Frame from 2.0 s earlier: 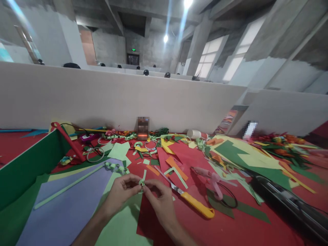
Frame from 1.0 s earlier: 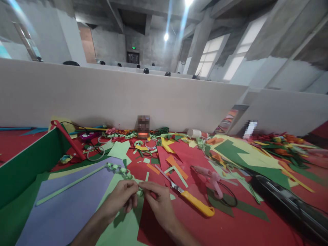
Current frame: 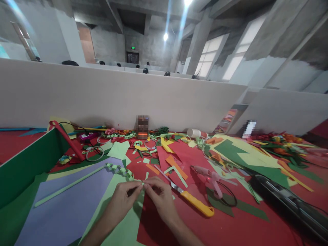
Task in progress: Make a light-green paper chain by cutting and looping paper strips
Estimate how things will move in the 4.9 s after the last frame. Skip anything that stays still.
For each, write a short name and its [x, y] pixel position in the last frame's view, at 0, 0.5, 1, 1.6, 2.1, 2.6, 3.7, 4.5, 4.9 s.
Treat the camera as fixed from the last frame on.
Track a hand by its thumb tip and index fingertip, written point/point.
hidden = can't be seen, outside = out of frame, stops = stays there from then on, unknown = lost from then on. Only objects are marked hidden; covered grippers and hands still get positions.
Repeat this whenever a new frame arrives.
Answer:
pink glue gun: [211, 176] [211, 176] [211, 176] [211, 176] [192, 177] [173, 179] [165, 191] [165, 191] [176, 182]
left hand: [145, 185]/[148, 191] [146, 185]/[144, 195] [144, 181]/[143, 193] [141, 179]/[138, 191] [141, 179]/[138, 191] [140, 180]/[137, 189] [142, 181]/[139, 189] [142, 180]/[140, 188] [141, 178]/[139, 187]
right hand: [145, 184]/[141, 182] [146, 181]/[143, 181] [145, 184]/[142, 179] [200, 192]/[201, 190] unknown

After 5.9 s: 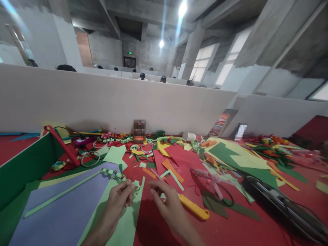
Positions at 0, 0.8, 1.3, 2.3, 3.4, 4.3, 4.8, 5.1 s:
left hand: [138, 182]/[133, 192] [141, 186]/[141, 186] [141, 186]/[138, 186] [141, 187]/[136, 185] [142, 188]/[144, 185] [133, 188]/[137, 187] [139, 185]/[139, 190] [137, 183]/[142, 183]
right hand: [152, 191]/[147, 188] [146, 185]/[146, 190] [146, 187]/[145, 189] [144, 188]/[140, 189] [142, 187]/[142, 189] [136, 192]/[138, 192] [137, 191]/[137, 194] [140, 187]/[140, 192]

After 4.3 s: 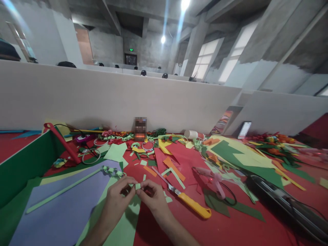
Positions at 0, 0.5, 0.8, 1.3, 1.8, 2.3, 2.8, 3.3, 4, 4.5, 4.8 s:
thin pink stick: [163, 178] [163, 178] [163, 178] [163, 178] [157, 173] [150, 178] [171, 167] [176, 174] [145, 185] [148, 189] [148, 190]
left hand: [133, 186]/[137, 185] [139, 183]/[139, 188] [137, 181]/[142, 181] [138, 189]/[142, 191] [138, 186]/[136, 192] [139, 182]/[135, 191] [137, 181]/[137, 191] [137, 180]/[136, 191] [127, 173]/[133, 183] [133, 177]/[134, 174] [132, 177]/[134, 176]
right hand: [136, 190]/[138, 190] [137, 189]/[137, 193] [140, 186]/[140, 190] [140, 188]/[140, 193] [164, 175]/[162, 178] [155, 180]/[151, 180] [172, 171]/[169, 165] [178, 163]/[171, 159] [149, 187]/[144, 190] [150, 190]/[143, 191] [150, 192]/[142, 190]

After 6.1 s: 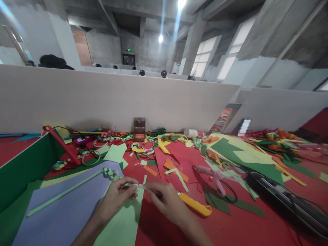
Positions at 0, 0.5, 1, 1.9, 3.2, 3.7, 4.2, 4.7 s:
thin pink stick: [147, 189] [146, 191] [147, 188] [150, 191] [146, 187] [144, 188] [144, 190] [166, 172]
left hand: [137, 185]/[137, 183] [137, 184]/[137, 182] [137, 185]/[137, 184] [135, 182]/[136, 181] [139, 187]/[137, 190] [138, 185]/[138, 193] [138, 185]/[139, 192] [131, 177]/[132, 181]
right hand: [151, 191]/[142, 194] [147, 191]/[144, 198] [148, 188]/[144, 190] [149, 191]/[141, 190] [149, 189]/[143, 188] [147, 190]/[140, 190] [145, 192]/[141, 195] [169, 175]/[164, 170]

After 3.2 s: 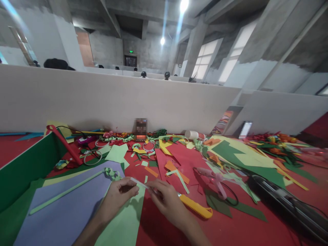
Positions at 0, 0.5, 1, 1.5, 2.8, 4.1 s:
light-green paper chain: [116, 177] [115, 178] [116, 177] [113, 176] [120, 178] [119, 169]
thin pink stick: [148, 188] [146, 188] [146, 191] [168, 173] [173, 183] [173, 183]
left hand: [140, 187]/[138, 190] [140, 186]/[139, 194] [140, 186]/[140, 192] [133, 178]/[134, 181] [81, 169]/[82, 170] [123, 212]/[131, 203]
right hand: [150, 190]/[144, 188] [148, 191]/[142, 191] [146, 193]/[142, 195] [170, 176]/[165, 172] [160, 187]/[159, 192] [183, 197]/[179, 190]

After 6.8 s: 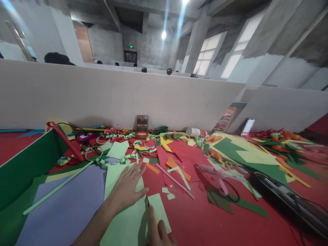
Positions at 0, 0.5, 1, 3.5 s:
yellow utility knife: hidden hidden [156, 222] [206, 209]
light-green paper sheet: [127, 215] [127, 217] [127, 217] [124, 204]
left hand: [147, 188]/[145, 168] [151, 191]/[149, 172] [152, 195]/[149, 169] [158, 218]/[154, 194]

